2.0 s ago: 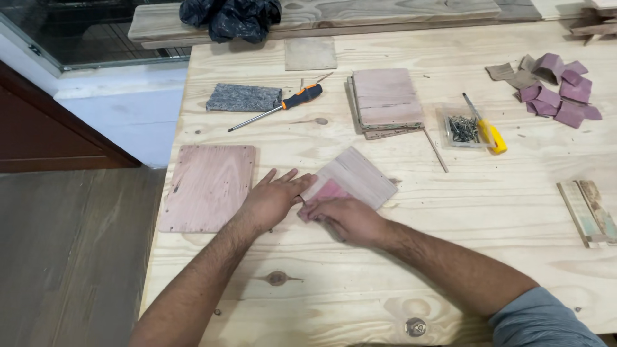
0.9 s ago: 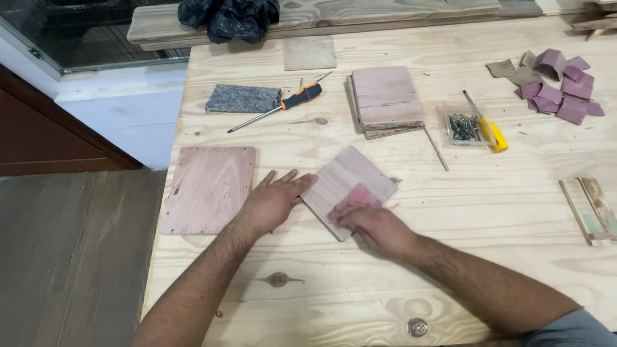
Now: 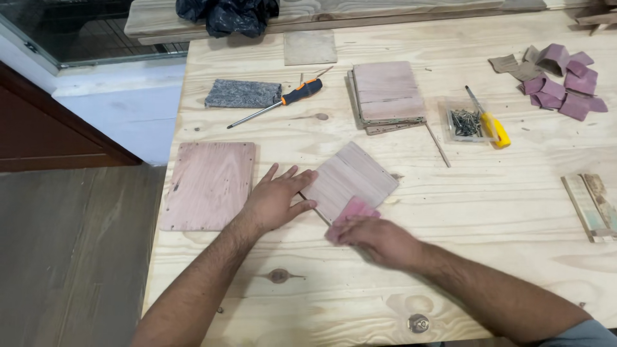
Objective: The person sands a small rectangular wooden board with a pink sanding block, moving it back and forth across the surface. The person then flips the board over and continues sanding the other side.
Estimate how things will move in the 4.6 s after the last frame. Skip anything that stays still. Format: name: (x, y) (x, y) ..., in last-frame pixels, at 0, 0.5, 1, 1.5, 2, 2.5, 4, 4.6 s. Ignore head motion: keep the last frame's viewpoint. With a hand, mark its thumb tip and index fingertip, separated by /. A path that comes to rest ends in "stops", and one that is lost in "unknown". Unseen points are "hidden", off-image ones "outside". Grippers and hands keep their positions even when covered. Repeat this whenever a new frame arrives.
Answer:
pink sandpaper piece: (351, 220) (351, 223) (353, 223) (367, 213) (395, 184) (372, 194) (337, 171) (328, 174)
left hand: (316, 201)/(314, 177) (318, 204)/(314, 178) (318, 205)/(314, 178) (318, 204)/(314, 177) (319, 205)/(314, 179) (320, 206)/(313, 177) (317, 204)/(294, 154) (317, 204)/(293, 152)
right hand: (349, 241)/(337, 243) (347, 246)/(335, 247) (346, 245)/(336, 245) (358, 237)/(346, 235) (386, 199)/(373, 188) (365, 211)/(349, 206) (330, 188)/(320, 185) (318, 192)/(310, 192)

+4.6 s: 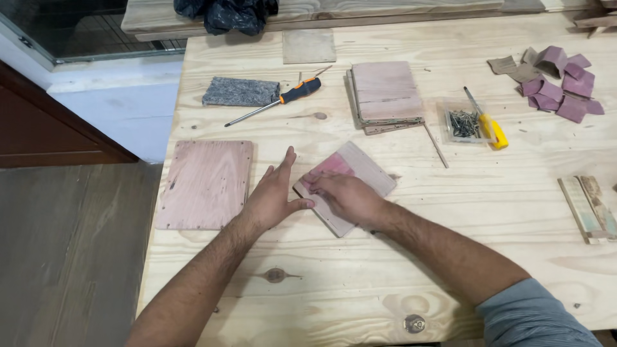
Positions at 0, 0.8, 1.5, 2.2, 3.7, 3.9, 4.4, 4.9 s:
pink sandpaper piece: (327, 173) (362, 150) (362, 205) (367, 212) (378, 202) (366, 217) (369, 196) (367, 184)
left hand: (315, 203)/(292, 151) (316, 204)/(297, 154) (316, 205)/(313, 175) stops
right hand: (317, 191)/(309, 190) (350, 159)/(345, 155) (354, 229)/(344, 225) (360, 236)/(349, 234) (368, 227)/(357, 223) (360, 242)/(349, 237) (360, 218)/(348, 214) (355, 202)/(348, 195)

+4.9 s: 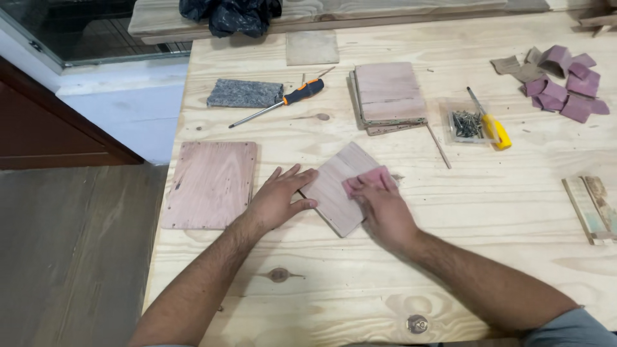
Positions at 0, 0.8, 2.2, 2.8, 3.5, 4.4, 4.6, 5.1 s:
pink sandpaper piece: (369, 183) (352, 172) (335, 187) (360, 200) (393, 182) (381, 195) (390, 183) (366, 202)
left hand: (319, 203)/(315, 175) (304, 189)/(314, 177) (296, 188)/(313, 175) (297, 189)/(312, 175) (298, 190)/(314, 175) (297, 188)/(312, 175) (312, 190)/(314, 177) (346, 233)/(324, 171)
right hand: (358, 201)/(350, 194) (343, 186)/(340, 184) (326, 204)/(320, 204) (353, 222)/(346, 220) (384, 195)/(378, 192) (370, 216)/(363, 210) (381, 196)/(375, 195) (357, 226)/(351, 225)

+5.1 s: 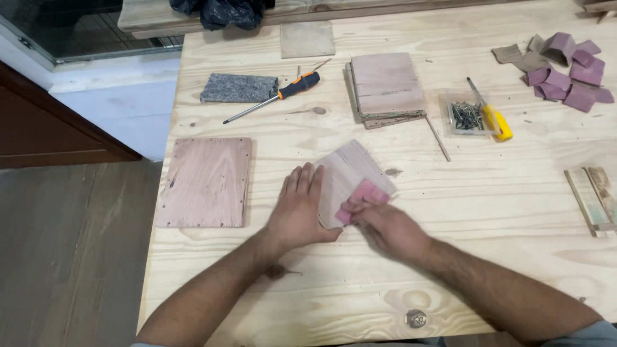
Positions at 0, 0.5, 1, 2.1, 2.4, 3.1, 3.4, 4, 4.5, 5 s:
small rectangular wooden board: (349, 186) (336, 206) (335, 208) (333, 192) (333, 187) (334, 190) (326, 193) stops
pink sandpaper piece: (362, 200) (351, 218) (365, 171) (350, 223) (341, 218) (372, 181) (356, 182) (357, 172) (346, 202) (344, 209)
left hand: (343, 232)/(320, 170) (306, 246)/(305, 173) (300, 247)/(307, 173) (279, 191)/(302, 177) (302, 198)/(301, 170) (325, 222)/(301, 168) (304, 223)/(295, 166) (305, 212)/(296, 165) (314, 236)/(299, 164) (316, 241)/(305, 174)
right hand: (354, 225)/(348, 224) (346, 245)/(343, 245) (362, 189)/(353, 187) (352, 246)/(349, 246) (337, 238)/(331, 238) (364, 198)/(357, 198) (351, 201)/(347, 198) (356, 186)/(348, 186) (349, 219)/(347, 221) (344, 231)/(338, 231)

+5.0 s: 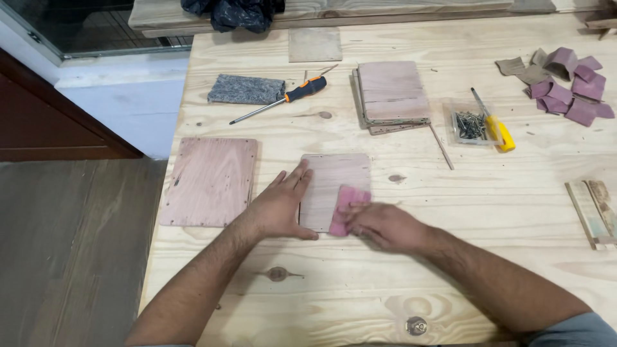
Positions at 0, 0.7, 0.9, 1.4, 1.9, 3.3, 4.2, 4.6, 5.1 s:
pink sandpaper piece: (349, 210) (340, 221) (350, 201) (360, 170) (344, 170) (369, 174) (369, 189) (332, 228) (322, 192)
left hand: (320, 241)/(311, 173) (289, 215)/(308, 188) (291, 215)/(307, 188) (298, 206)/(297, 176) (297, 204)/(295, 180) (296, 204)/(296, 180) (296, 204)/(295, 181) (296, 204)/(294, 181) (288, 195)/(293, 184)
right hand: (348, 232)/(343, 231) (341, 241)/(334, 242) (351, 224)/(346, 222) (356, 188)/(352, 184) (337, 186)/(331, 188) (361, 189)/(356, 188) (370, 211)/(363, 209) (332, 247)/(330, 249) (319, 213)/(318, 210)

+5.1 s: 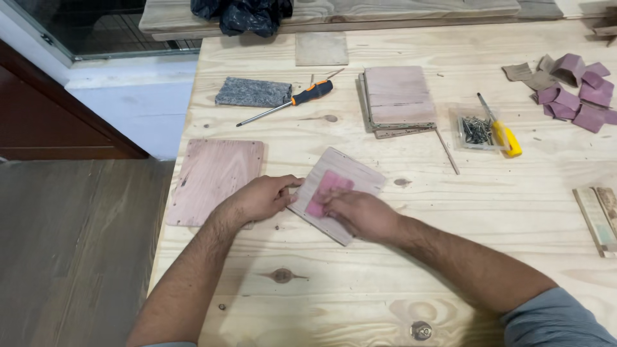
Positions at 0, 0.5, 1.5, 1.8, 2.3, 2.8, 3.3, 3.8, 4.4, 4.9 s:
pink sandpaper piece: (329, 194) (338, 164) (344, 168) (364, 169) (358, 204) (352, 228) (356, 219) (349, 213) (318, 215) (321, 190)
left hand: (295, 196)/(300, 185) (294, 194)/(301, 185) (291, 197)/(294, 195) stops
right hand: (326, 215)/(324, 212) (331, 184)/(330, 183) (326, 210)/(324, 213) (359, 188)/(358, 185) (360, 224)/(359, 225) (353, 249)/(351, 250) (368, 225)/(364, 225) (353, 222)/(351, 220) (314, 238)/(315, 234) (313, 211)/(311, 207)

